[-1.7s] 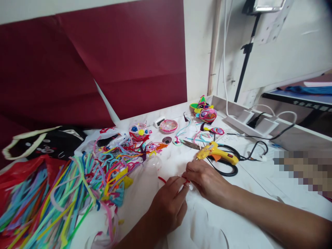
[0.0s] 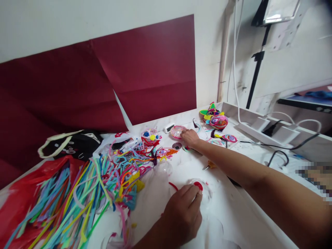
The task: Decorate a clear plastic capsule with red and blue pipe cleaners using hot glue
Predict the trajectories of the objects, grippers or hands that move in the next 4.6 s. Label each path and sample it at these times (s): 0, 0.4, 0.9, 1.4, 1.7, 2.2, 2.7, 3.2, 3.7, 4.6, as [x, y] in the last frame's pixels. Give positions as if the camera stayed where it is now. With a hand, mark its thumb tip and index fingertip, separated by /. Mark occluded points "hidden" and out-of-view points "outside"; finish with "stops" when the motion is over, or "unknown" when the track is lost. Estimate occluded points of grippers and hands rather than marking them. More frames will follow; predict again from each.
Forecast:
pink-rimmed capsule half: [178, 132] [188, 129] [191, 130] stops
left hand: [200, 207]/[208, 197] [200, 207]/[208, 197] [198, 205]/[206, 194] [196, 203]/[205, 192] [193, 198]/[201, 190] [190, 190]/[193, 189] [190, 193]/[192, 190] [193, 198]/[196, 194] [192, 194]/[195, 188] [194, 190]/[195, 184]
right hand: [181, 142]/[181, 137] [190, 139]/[189, 134] [210, 178]/[203, 178] [203, 187]/[201, 192] [203, 187]/[201, 193] [203, 187]/[202, 194] [203, 186]/[201, 192] [203, 186]/[204, 193] [204, 187]/[202, 194] [203, 187]/[200, 192]

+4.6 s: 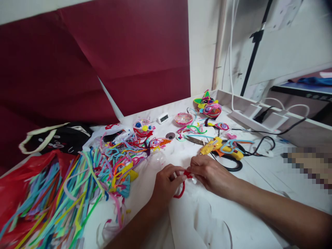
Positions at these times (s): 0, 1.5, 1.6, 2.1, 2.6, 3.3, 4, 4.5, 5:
left hand: [184, 177]/[185, 171] [184, 177]/[189, 177] [184, 177]/[189, 177] [184, 177]/[188, 177] [182, 178]/[186, 174] [183, 178]/[186, 175] [185, 178]/[188, 175] stops
right hand: [193, 174]/[190, 179] [193, 174]/[189, 179] [193, 174]/[188, 178] [193, 173]/[191, 180] [194, 174]/[191, 179] [193, 175]/[186, 167] [199, 191]/[187, 163] [194, 195]/[190, 166] [200, 194]/[190, 169]

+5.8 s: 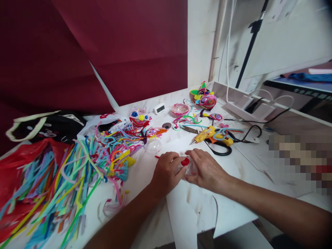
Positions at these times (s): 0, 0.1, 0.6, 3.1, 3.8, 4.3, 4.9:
yellow hot glue gun: [212, 135] [212, 135] [211, 133] [203, 140] stops
right hand: [184, 176]/[185, 157] [183, 178]/[185, 157] [218, 137]/[216, 131] [206, 147]/[206, 139] [206, 152]/[205, 143] [206, 150]/[202, 142] [208, 149]/[206, 144]

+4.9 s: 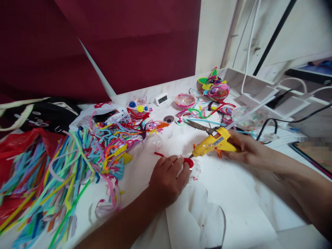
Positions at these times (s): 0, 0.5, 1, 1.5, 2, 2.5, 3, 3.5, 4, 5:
yellow hot glue gun: [216, 142] [217, 139] [218, 136] [224, 131] [231, 135] stops
left hand: [187, 171]/[189, 166] [188, 171]/[190, 164] [189, 171]/[190, 162] [189, 170]/[190, 162] [187, 170]/[187, 163] [185, 168]/[181, 156] [183, 169]/[180, 155] [182, 167]/[180, 154] [175, 168]/[177, 169] [178, 170]/[183, 169]

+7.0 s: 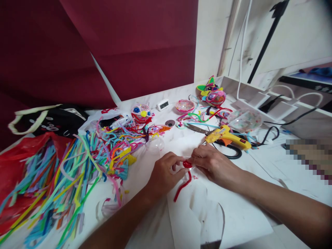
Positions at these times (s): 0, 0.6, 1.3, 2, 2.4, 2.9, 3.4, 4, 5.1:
left hand: [186, 169]/[187, 162] [183, 169]/[186, 166] [182, 169]/[184, 167] [186, 169]/[192, 165] [187, 169]/[192, 166] [187, 169]/[192, 167] [187, 169]/[192, 168] [187, 170]/[192, 169] [187, 169]/[192, 161]
right hand: [195, 164]/[189, 168] [191, 163]/[190, 170] [190, 163]/[187, 167] [192, 163]/[192, 171] [193, 163]/[194, 171] [195, 164]/[193, 169] [193, 178]/[199, 183] [194, 177]/[200, 184] [200, 173]/[194, 171]

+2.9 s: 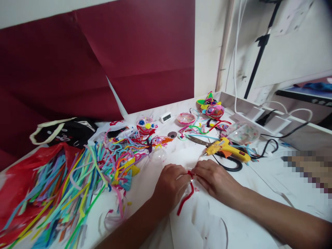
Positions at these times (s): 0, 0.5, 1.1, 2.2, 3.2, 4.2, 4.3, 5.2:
left hand: [188, 180]/[193, 178] [189, 180]/[194, 179] [189, 181]/[194, 180] [189, 181]/[193, 173] [189, 180]/[193, 170] [189, 180]/[192, 171] stops
right hand: [196, 176]/[195, 181] [195, 190]/[201, 195] [196, 189]/[202, 196] [201, 185]/[196, 183] [202, 189]/[198, 198] [200, 186]/[196, 189] [200, 186]/[196, 189] [200, 181]/[197, 186]

